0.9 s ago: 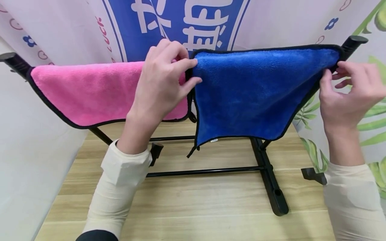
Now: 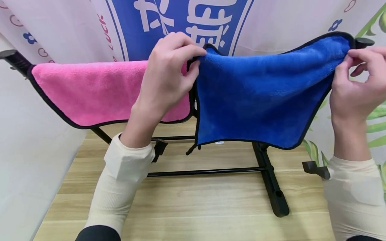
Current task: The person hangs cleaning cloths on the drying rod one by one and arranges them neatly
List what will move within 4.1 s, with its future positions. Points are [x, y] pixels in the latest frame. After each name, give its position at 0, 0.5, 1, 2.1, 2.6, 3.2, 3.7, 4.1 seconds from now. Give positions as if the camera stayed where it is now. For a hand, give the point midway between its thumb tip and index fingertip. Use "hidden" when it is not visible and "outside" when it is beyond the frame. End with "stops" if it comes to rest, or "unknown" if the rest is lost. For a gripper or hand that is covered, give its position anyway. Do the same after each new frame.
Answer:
left hand: [196, 56] [195, 45] [195, 58] [196, 55] [194, 63] [194, 62] [194, 62] [194, 55]
right hand: [344, 48] [342, 45] [332, 55] [338, 52] [342, 57] [335, 61] [339, 63] [347, 52]

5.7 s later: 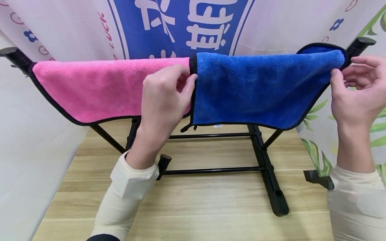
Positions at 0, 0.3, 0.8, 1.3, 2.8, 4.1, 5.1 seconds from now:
left hand: [188, 76] [194, 78] [195, 70] [185, 66] [189, 71] [187, 64] [189, 67]
right hand: [339, 61] [339, 61] [339, 60] [343, 58] [332, 64] [342, 58] [338, 61]

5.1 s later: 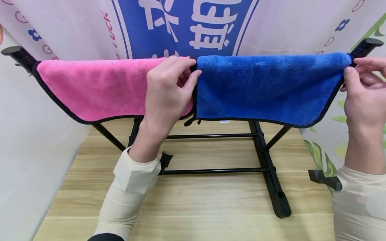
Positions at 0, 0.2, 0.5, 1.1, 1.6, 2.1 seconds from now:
left hand: [193, 67] [192, 67] [189, 67] [193, 70] [195, 71] [190, 84]
right hand: [344, 62] [344, 62] [345, 62] [344, 64] [344, 63] [335, 78]

